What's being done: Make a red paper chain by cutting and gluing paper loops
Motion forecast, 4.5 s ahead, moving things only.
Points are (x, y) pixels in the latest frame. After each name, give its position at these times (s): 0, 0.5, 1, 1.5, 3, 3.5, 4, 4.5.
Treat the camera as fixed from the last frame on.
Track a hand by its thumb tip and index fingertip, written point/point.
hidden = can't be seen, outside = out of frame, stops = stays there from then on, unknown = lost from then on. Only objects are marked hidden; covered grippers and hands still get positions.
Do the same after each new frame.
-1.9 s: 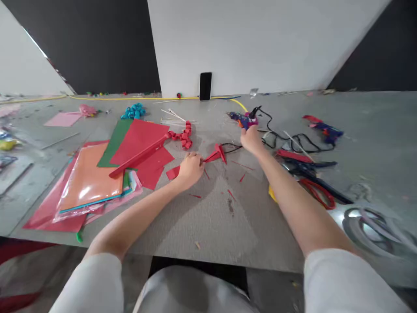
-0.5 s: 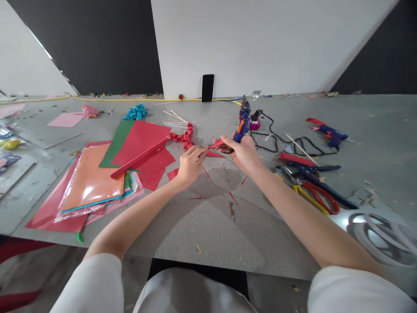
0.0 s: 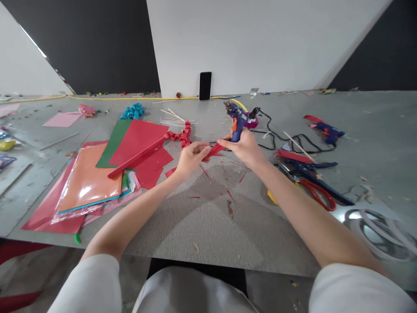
blue hot glue gun: (237, 118) (228, 124) (236, 126) (236, 125) (227, 126) stops
folded red paper petal: (214, 150) (213, 155) (196, 129) (199, 124) (203, 129) (204, 129) (201, 129) (201, 130)
left hand: (211, 148)/(211, 149) (214, 164)/(210, 165) (200, 138)/(198, 141) (205, 134)/(201, 139) (212, 141)/(209, 146) stops
right hand: (215, 141)/(225, 139) (212, 146)/(221, 141) (224, 138)/(237, 136) (223, 137)/(238, 130) (211, 152)/(225, 146) (211, 152)/(225, 146) (209, 150)/(222, 148) (207, 149)/(222, 147)

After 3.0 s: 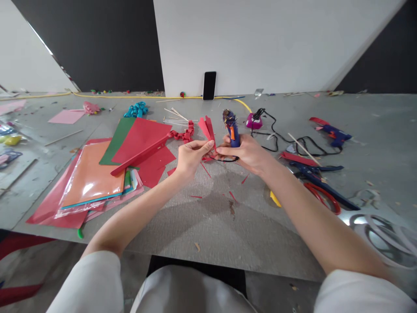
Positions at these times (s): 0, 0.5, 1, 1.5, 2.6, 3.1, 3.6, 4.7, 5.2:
blue hot glue gun: (231, 126) (232, 126) (230, 127) (233, 126) (252, 117) (253, 116) (248, 118) (244, 121) (245, 120)
folded red paper petal: (207, 129) (208, 128) (205, 128) (205, 129) (227, 137) (220, 131) (208, 122) (210, 123) (212, 124)
left hand: (216, 140)/(213, 146) (217, 140)/(213, 145) (216, 139)/(212, 147) (215, 140)/(212, 146) (229, 154)/(224, 160) (222, 148)/(217, 152) (210, 138)/(208, 142) stops
right hand: (214, 151)/(229, 146) (214, 152)/(229, 146) (212, 150)/(226, 148) (211, 149)/(226, 147) (220, 137)/(239, 136) (230, 127)/(241, 134) (238, 131)/(249, 130) (242, 132)/(245, 131) (246, 129)/(250, 132)

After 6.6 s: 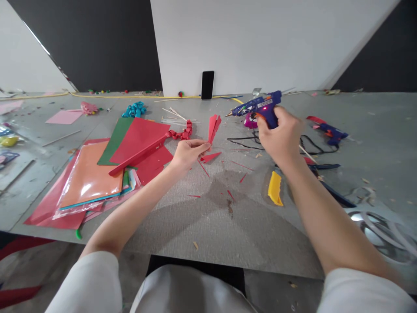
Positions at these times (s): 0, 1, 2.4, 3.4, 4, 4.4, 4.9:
blue hot glue gun: (260, 106) (239, 125) (256, 111) hidden (249, 142) hidden hidden
folded red paper petal: (214, 126) (214, 130) (221, 135) (204, 122) (202, 122) (197, 123) (207, 128)
folded red paper petal: (209, 157) (209, 157) (209, 157) (209, 157) (209, 158) (225, 132) (215, 132)
left hand: (213, 144)/(211, 146) (205, 149)/(208, 151) (208, 152)/(211, 155) (198, 139)/(200, 143) (201, 139)/(201, 140) (202, 139)/(201, 140) (210, 146)/(209, 149)
right hand: (255, 117)/(260, 121) (239, 135)/(243, 124) (256, 121)/(257, 116) (226, 146)/(226, 148) (217, 158)/(218, 159) (221, 142)/(225, 142) (211, 144)/(215, 150)

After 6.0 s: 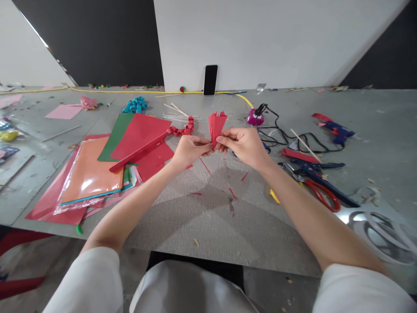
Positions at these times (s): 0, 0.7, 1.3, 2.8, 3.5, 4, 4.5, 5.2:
folded red paper petal: (213, 126) (215, 126) (217, 124) (223, 124) (223, 126) (223, 128) (213, 133) (204, 124)
folded red paper petal: (219, 126) (219, 125) (219, 124) (226, 124) (226, 127) (224, 129) (213, 134) (202, 125)
left hand: (213, 146)/(214, 148) (212, 146)/(214, 148) (212, 146)/(214, 148) (223, 146)/(220, 148) (225, 148)/(221, 150) (221, 140)/(218, 142) (217, 131)/(211, 138) (206, 121)/(202, 130)
right hand: (215, 137)/(217, 144) (213, 137)/(218, 146) (215, 137)/(217, 144) (224, 125)/(224, 130) (224, 126)/(224, 131) (223, 126)/(223, 132) (214, 133)/(215, 144) (208, 146)/(210, 153)

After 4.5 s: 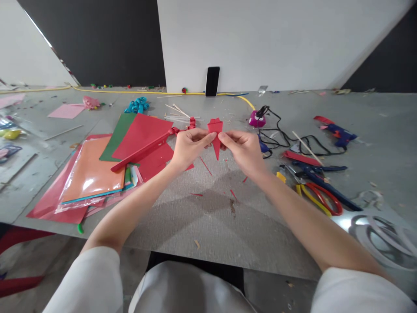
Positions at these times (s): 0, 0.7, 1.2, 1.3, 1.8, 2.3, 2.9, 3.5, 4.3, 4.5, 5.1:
folded red paper petal: (216, 135) (206, 125) (206, 127) (204, 129) (206, 131) (209, 137) (209, 139) (206, 138) (210, 142) (210, 142) (213, 143)
folded red paper petal: (216, 136) (207, 126) (206, 128) (205, 130) (207, 132) (210, 138) (210, 140) (207, 139) (211, 143) (212, 142) (215, 144)
left hand: (220, 133)/(213, 139) (209, 122)/(205, 131) (211, 125)/(204, 133) (213, 125)/(204, 135) (214, 129)/(207, 135) (220, 140)/(215, 138) (221, 142)/(217, 141) (220, 139)/(214, 140) (220, 144)/(215, 142) (219, 141)/(218, 141) (220, 141)/(215, 148)
right hand: (216, 135)/(218, 145) (210, 147)/(212, 154) (209, 150)/(212, 156) (209, 151)/(211, 156) (220, 142)/(220, 143) (224, 142)/(222, 146) (224, 143)/(221, 147) (221, 145)/(214, 140) (220, 146)/(219, 145) (222, 143)/(221, 145) (223, 144)/(222, 147)

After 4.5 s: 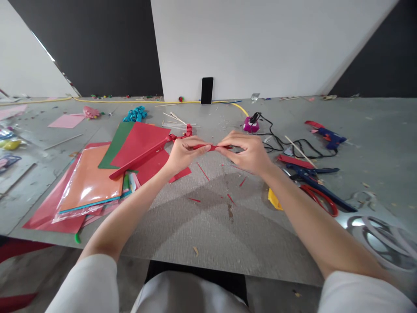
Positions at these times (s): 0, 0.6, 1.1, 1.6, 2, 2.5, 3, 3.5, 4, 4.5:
folded red paper petal: (205, 148) (208, 149) (208, 148) (210, 143) (210, 135) (199, 136) (197, 134) (205, 148) (205, 154) (206, 154)
folded red paper petal: (207, 148) (210, 150) (210, 149) (211, 143) (211, 135) (200, 137) (198, 134) (205, 148) (206, 154) (207, 154)
left hand: (213, 147)/(213, 147) (213, 147)/(210, 154) (210, 146)/(210, 147) (187, 124)/(193, 134) (195, 134)/(198, 129) (207, 136)/(199, 146) (203, 132)/(195, 144) (204, 150)/(204, 154) (202, 160)/(202, 162) (203, 159)/(204, 160)
right hand: (216, 149)/(216, 151) (217, 150)/(217, 153) (218, 150)/(217, 152) (223, 144)/(222, 148) (221, 140)/(222, 143) (210, 144)/(210, 155) (209, 149)/(208, 160) (211, 153)/(215, 138) (211, 159)/(209, 156) (211, 157)/(211, 156)

